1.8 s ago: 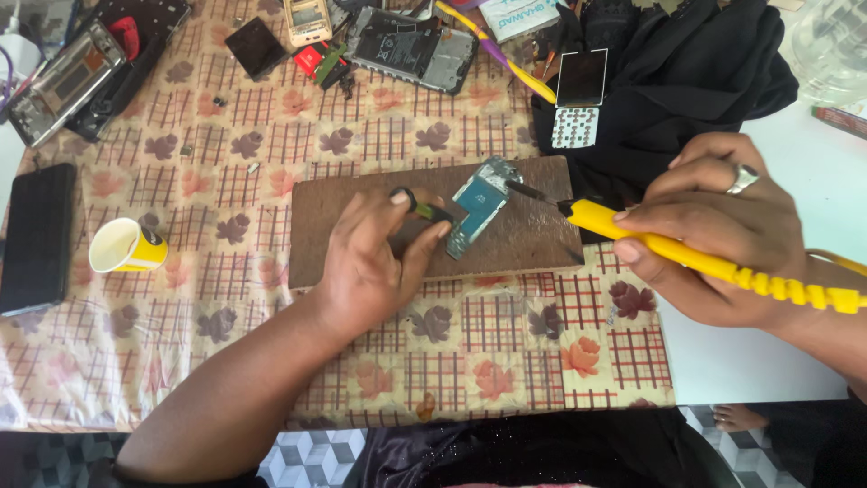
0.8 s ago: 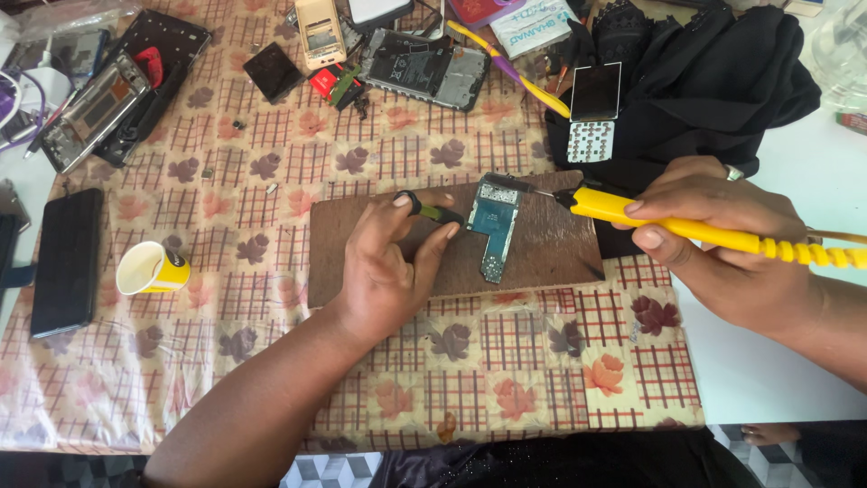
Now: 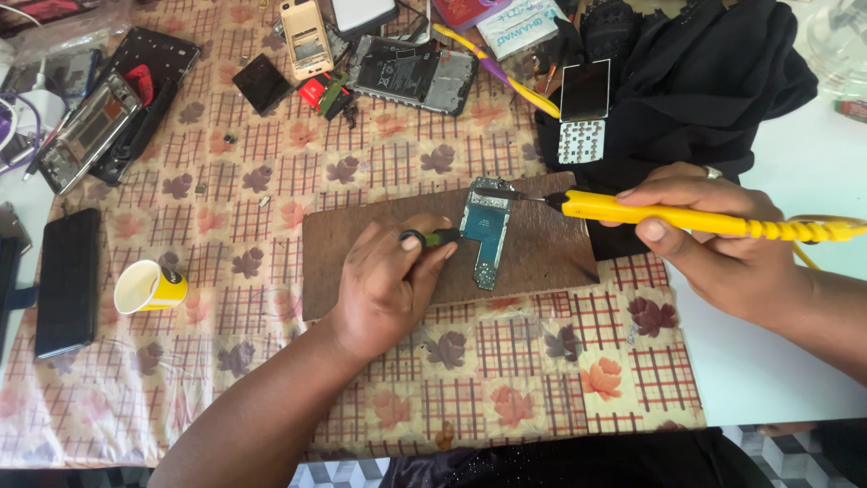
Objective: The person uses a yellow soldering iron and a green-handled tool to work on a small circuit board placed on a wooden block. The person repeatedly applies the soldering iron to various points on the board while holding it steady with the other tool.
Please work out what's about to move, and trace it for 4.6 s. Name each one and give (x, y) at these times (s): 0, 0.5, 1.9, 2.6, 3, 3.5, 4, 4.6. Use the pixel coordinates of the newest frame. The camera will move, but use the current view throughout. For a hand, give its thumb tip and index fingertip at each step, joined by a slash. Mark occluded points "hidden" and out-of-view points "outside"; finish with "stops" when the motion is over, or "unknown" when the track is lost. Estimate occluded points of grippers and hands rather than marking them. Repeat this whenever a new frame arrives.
yellow soldering iron: (671, 218) (668, 214) (658, 223) (661, 232) (655, 237) (653, 239) (653, 239) (655, 228)
right hand: (644, 237)/(623, 206) (646, 230)/(624, 199) (638, 240)/(620, 210) (631, 244)/(622, 206) (626, 249)/(615, 214) (627, 251)/(617, 219) (632, 254)/(622, 219) (634, 242)/(623, 207)

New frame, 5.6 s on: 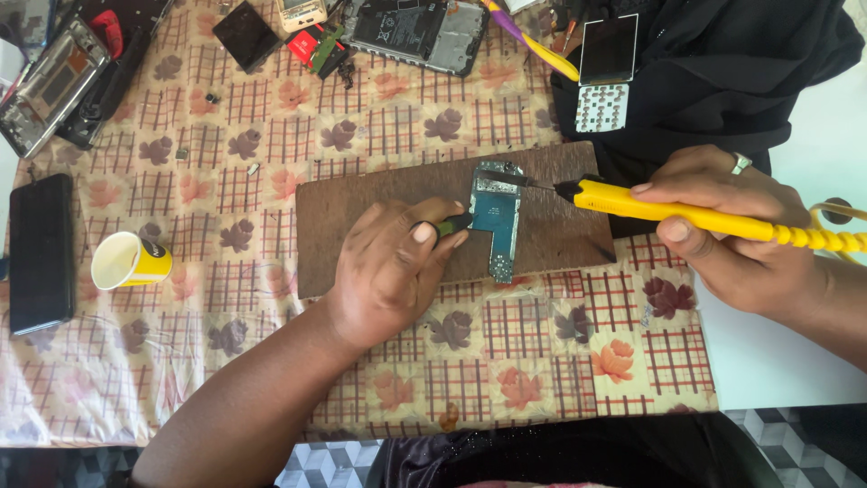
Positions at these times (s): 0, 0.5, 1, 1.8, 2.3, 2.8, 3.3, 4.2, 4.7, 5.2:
yellow soldering iron: (680, 214) (678, 217) (671, 251) (687, 179) (687, 173) (684, 180) (692, 166) (696, 172) (696, 172) (689, 199)
right hand: (659, 231)/(653, 197) (659, 237)/(646, 203) (631, 267)/(625, 226) (685, 192)/(656, 165) (682, 185)/(653, 162) (677, 195)/(650, 166) (694, 173)/(658, 154) (699, 187)/(669, 159) (693, 185)/(666, 161) (670, 214)/(651, 180)

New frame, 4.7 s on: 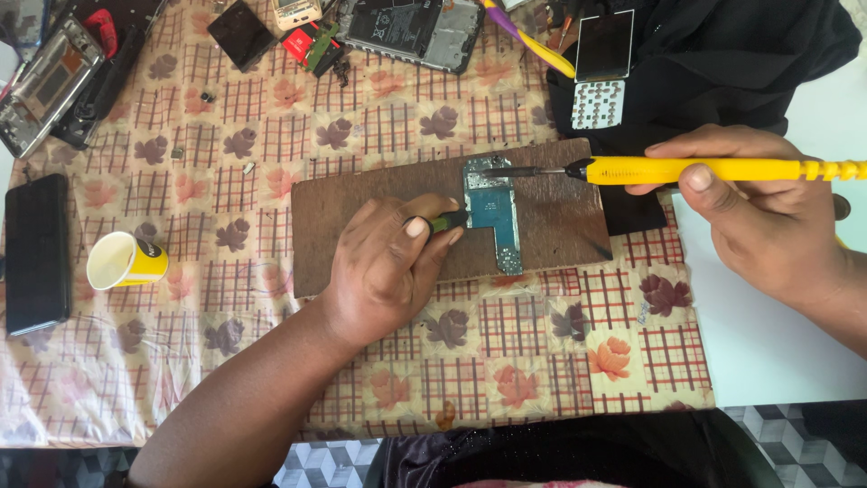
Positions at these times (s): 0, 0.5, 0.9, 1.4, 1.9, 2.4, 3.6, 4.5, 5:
yellow soldering iron: (691, 169) (684, 196) (683, 201) (694, 187) (700, 187) (695, 191) (683, 197) (697, 180) (693, 182)
left hand: (459, 229)/(429, 208) (455, 227)/(422, 213) (456, 227)/(420, 212) (455, 228)/(421, 207) (452, 230)/(413, 215) (454, 230)/(411, 217) (451, 234)/(423, 238) (451, 231)/(427, 235) (450, 230)/(428, 233)
right hand: (688, 182)/(661, 159) (665, 211)/(646, 177) (656, 214)/(636, 181) (685, 204)/(658, 171) (688, 200)/(658, 168) (678, 204)/(649, 175) (666, 214)/(644, 172) (682, 196)/(654, 166) (676, 199)/(649, 169)

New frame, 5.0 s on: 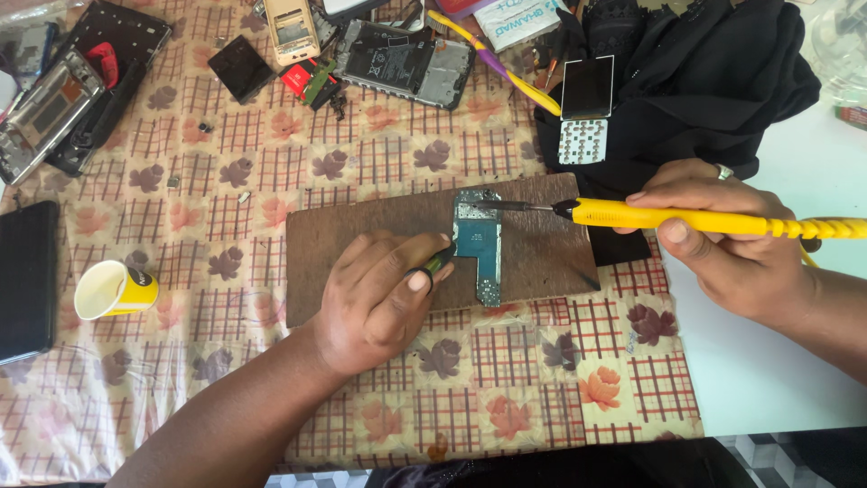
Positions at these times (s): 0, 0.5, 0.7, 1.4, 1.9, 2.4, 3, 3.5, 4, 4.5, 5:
yellow soldering iron: (677, 220) (671, 256) (689, 209) (683, 205) (668, 274) (697, 194) (693, 216) (665, 306) (693, 228) (692, 222) (678, 256)
right hand: (661, 236)/(634, 206) (633, 271)/(622, 230) (681, 221)/(654, 191) (675, 217)/(646, 196) (633, 289)/(623, 254) (703, 203)/(670, 183) (680, 225)/(659, 197) (627, 321)/(623, 281) (687, 244)/(667, 209) (688, 233)/(666, 205) (653, 273)/(645, 231)

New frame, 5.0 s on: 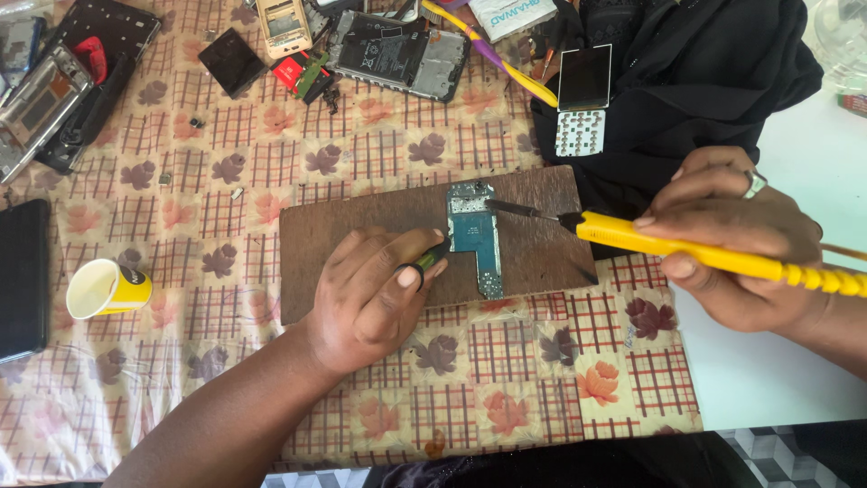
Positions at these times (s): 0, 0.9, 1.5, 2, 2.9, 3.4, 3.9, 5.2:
yellow soldering iron: (680, 249) (690, 222) (669, 287) (685, 219) (661, 286) (683, 215) (681, 221) (677, 236)
right hand: (655, 266)/(647, 224) (682, 238)/(660, 203) (635, 301)/(628, 264) (678, 232)/(651, 202) (630, 300)/(618, 260) (682, 230)/(650, 202) (672, 237)/(645, 209) (665, 255)/(646, 215)

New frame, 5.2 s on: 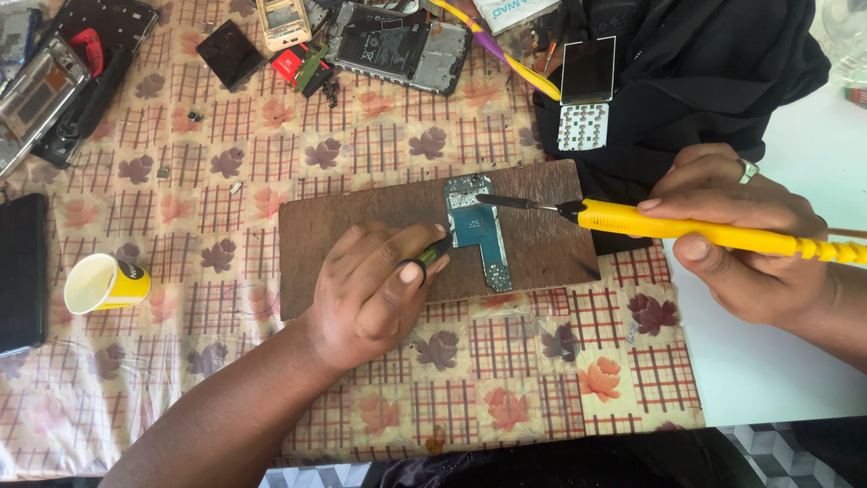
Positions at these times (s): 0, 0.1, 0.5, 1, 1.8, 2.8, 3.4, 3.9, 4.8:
yellow soldering iron: (683, 230) (683, 231) (682, 231) (678, 232) (678, 249) (661, 275) (683, 235) (677, 244) (672, 247)
right hand: (670, 250)/(651, 208) (669, 249)/(650, 208) (670, 248)/(647, 208) (661, 250)/(637, 208) (654, 272)/(645, 227) (631, 299)/(620, 254) (666, 256)/(645, 211) (655, 266)/(639, 222) (646, 274)/(630, 231)

